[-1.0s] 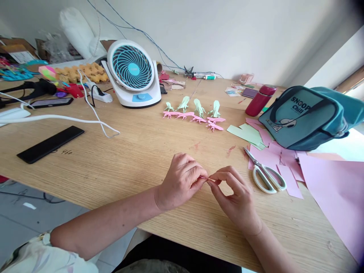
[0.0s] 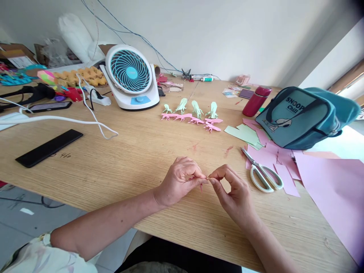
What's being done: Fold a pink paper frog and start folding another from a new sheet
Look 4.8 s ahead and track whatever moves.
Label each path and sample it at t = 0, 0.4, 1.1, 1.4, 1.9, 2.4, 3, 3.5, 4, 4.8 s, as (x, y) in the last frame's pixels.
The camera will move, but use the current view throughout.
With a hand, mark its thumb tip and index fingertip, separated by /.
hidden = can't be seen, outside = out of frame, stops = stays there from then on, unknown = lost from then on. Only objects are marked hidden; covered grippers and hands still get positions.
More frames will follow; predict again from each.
pink paper frog: (203, 181) (207, 176) (204, 174) (205, 174) (208, 174) (205, 190) (200, 203) (207, 175) (205, 174) (201, 176)
left hand: (209, 181)/(205, 182) (208, 176)/(208, 176) (206, 174)/(207, 173) (206, 173)/(205, 175) (208, 174)/(207, 174) (209, 183)/(208, 180) (206, 192)/(211, 199) (206, 172)/(200, 176) (211, 178)/(205, 177) (210, 175)/(205, 176)
right hand: (212, 180)/(212, 184) (216, 174)/(216, 180) (214, 175)/(216, 183) (211, 176)/(211, 175) (217, 173)/(217, 179) (212, 180)/(211, 182) (211, 191)/(209, 196) (216, 181)/(212, 174) (211, 180)/(208, 178) (212, 178)/(206, 175)

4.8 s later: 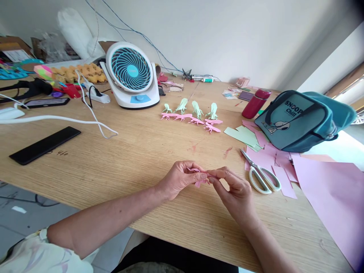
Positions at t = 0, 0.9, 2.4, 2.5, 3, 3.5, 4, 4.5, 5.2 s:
pink paper frog: (201, 177) (203, 175) (208, 177) (208, 178) (208, 180) (208, 182) (209, 184) (209, 184) (207, 181)
left hand: (210, 176)/(205, 177) (213, 180)/(209, 180) (209, 180)/(211, 178) (209, 181)/(211, 178) (210, 181)/(210, 181) (211, 182)/(210, 183) (212, 186)/(211, 186) (212, 185)/(212, 185) (209, 182)/(208, 182)
right hand: (212, 179)/(206, 176) (212, 177)/(212, 180) (213, 174)/(212, 180) (213, 172)/(212, 181) (210, 178)/(212, 185) (211, 180)/(211, 186) (209, 183)/(210, 189) (211, 182)/(212, 189) (208, 181)/(210, 184)

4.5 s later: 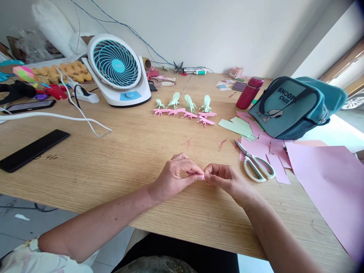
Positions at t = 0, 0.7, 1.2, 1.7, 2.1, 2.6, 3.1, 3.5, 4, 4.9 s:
left hand: (205, 177)/(205, 178) (202, 175)/(201, 175) (203, 174)/(201, 174) (204, 177)/(201, 176) (204, 177)/(202, 176) (203, 174)/(201, 175) (203, 171)/(200, 174) stops
right hand: (204, 175)/(206, 182) (201, 174)/(203, 177) (204, 172)/(206, 170) (203, 173)/(207, 169) (203, 173)/(206, 167) (204, 172)/(208, 168) (203, 171)/(207, 164) (203, 169)/(205, 164) (205, 168)/(205, 162) (206, 172)/(205, 174)

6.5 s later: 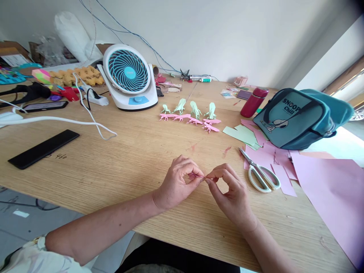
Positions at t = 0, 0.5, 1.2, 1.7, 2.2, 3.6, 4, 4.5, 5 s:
pink paper frog: (201, 177) (203, 179) (202, 171) (203, 173) (205, 171) (208, 174) (211, 170) (211, 165) (211, 165)
left hand: (204, 175)/(201, 181) (208, 178)/(203, 183) (203, 169)/(200, 175) (205, 172)/(205, 178) (196, 158)/(201, 157) (200, 171)/(203, 173) (195, 164)/(198, 157) (194, 160)/(196, 160) (191, 159)/(193, 161)
right hand: (209, 179)/(208, 182) (211, 179)/(211, 185) (205, 178)/(205, 171) (199, 179)/(198, 180) (208, 175)/(206, 173) (214, 175)/(212, 176) (210, 171)/(212, 167) (224, 162)/(223, 162) (246, 159)/(243, 158)

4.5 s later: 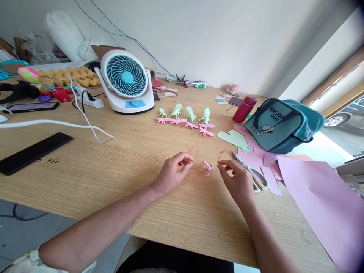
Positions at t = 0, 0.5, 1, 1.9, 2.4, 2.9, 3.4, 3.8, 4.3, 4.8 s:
pink paper frog: (207, 168) (207, 168) (207, 168) (211, 159) (209, 156) (208, 155) (210, 153) (215, 151) stops
left hand: (191, 164)/(193, 163) (188, 162)/(190, 164) (194, 167)/(195, 167) (212, 157)/(211, 159) (192, 150)/(201, 148) (201, 157)/(204, 159) (208, 152)/(208, 158) (216, 150)/(214, 156) stops
right hand: (219, 165)/(218, 165) (239, 162)/(236, 161) (239, 162)/(234, 162) (236, 162)/(232, 162) (231, 163)/(228, 164) (217, 158)/(216, 156) (211, 153)/(214, 153) (215, 152)/(220, 149) stops

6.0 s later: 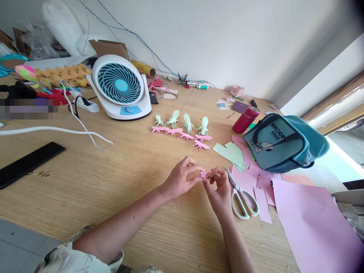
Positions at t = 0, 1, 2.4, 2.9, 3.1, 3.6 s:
pink paper frog: (203, 175) (201, 177) (195, 170) (188, 167) stops
left hand: (202, 178)/(205, 171) (203, 179)/(199, 180) (197, 170)/(194, 174) (179, 163)/(182, 166) (179, 166)/(181, 167) (187, 175)/(187, 173)
right hand: (203, 178)/(212, 173) (202, 179)/(209, 176) (209, 175)/(212, 167) (212, 175)/(210, 172) (205, 177)/(203, 174) (194, 171)/(192, 171)

